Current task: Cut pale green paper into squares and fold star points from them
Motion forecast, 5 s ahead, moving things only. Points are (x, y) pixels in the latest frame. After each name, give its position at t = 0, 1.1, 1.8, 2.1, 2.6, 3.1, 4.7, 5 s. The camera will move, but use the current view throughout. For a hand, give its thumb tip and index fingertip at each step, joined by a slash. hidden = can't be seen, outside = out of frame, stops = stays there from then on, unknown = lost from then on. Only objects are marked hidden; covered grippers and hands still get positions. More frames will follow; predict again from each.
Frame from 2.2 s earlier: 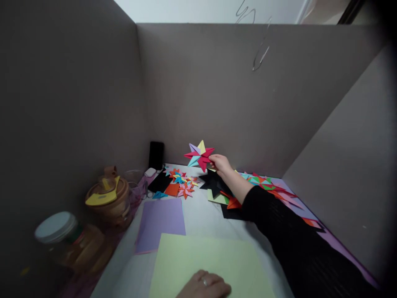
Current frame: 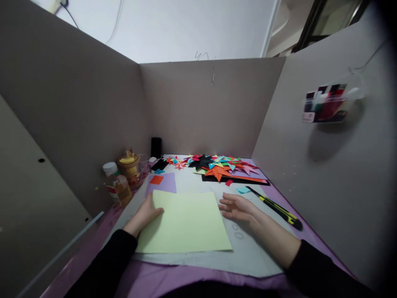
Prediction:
small orange paper square: (157, 180) hidden (168, 163) stops
stack of pale green paper: (186, 219) hidden (242, 167) (240, 169) (225, 170) (203, 180) hidden (199, 185)
single pale green paper sheet: (186, 219) hidden (242, 167) (240, 169) (225, 170) (203, 180) hidden (199, 185)
left hand: (162, 209)/(156, 195) (162, 180)/(161, 180) (175, 171)/(174, 170) (172, 175)/(173, 176) (182, 179)/(183, 178) (199, 186)/(198, 184) unknown

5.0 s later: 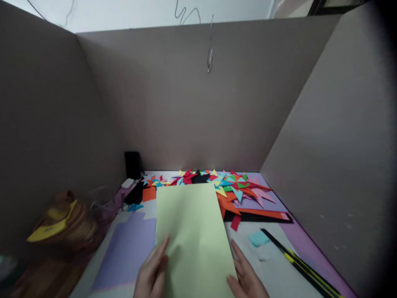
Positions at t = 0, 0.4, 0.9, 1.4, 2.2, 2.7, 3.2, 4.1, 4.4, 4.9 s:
stack of pale green paper: (192, 240) (191, 279) (191, 276) (193, 278) (195, 287) outside outside (253, 214) (215, 171) (158, 190)
single pale green paper sheet: (192, 240) (181, 262) (183, 261) (183, 263) (184, 269) (181, 273) (184, 278) (136, 268) outside outside
left hand: (167, 260)/(169, 238) (177, 277)/(174, 241) (187, 278)/(174, 236) (186, 281)/(178, 240) (188, 286)/(182, 247) (191, 288)/(180, 246) (182, 276)/(184, 275) (90, 275)/(102, 242) outside/(13, 289) outside
right hand: (227, 280)/(227, 245) outside/(200, 254) outside/(193, 252) unknown

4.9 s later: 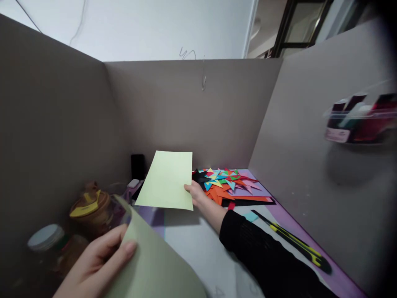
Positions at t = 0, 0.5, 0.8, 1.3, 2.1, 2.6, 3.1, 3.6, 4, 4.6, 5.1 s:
stack of pale green paper: (167, 179) (163, 191) stops
single pale green paper sheet: (155, 265) (169, 274) (170, 234) (212, 207) (201, 248) (206, 231) (217, 239) (216, 235) stops
left hand: (138, 254)/(136, 240) (158, 227)/(156, 229) (149, 209)/(157, 203) (181, 243)/(157, 198) (181, 232)/(181, 223) (188, 236)/(189, 223) (188, 227)/(186, 218) (191, 231)/(185, 238) (190, 231)/(180, 223) (191, 232)/(188, 228) (191, 233)/(189, 229)
right hand: (182, 188)/(182, 181) (180, 183)/(181, 177) (217, 249)/(208, 206) (242, 195)/(236, 190) (232, 246)/(225, 229) (234, 233)/(226, 230) (235, 229)/(240, 231) (241, 224)/(247, 229) (241, 221)/(250, 227) stops

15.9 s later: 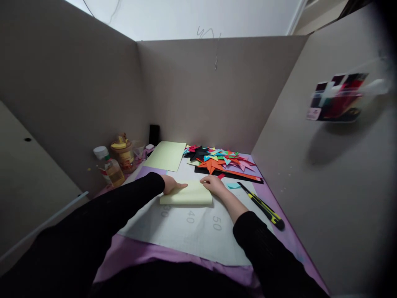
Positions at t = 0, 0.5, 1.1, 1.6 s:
left hand: (166, 194)/(183, 187) (175, 190)/(184, 187) (176, 194)/(188, 186) (187, 190)/(184, 190)
right hand: (205, 185)/(201, 183) (188, 195)/(191, 197) (186, 228)/(192, 220) (153, 225)/(162, 212)

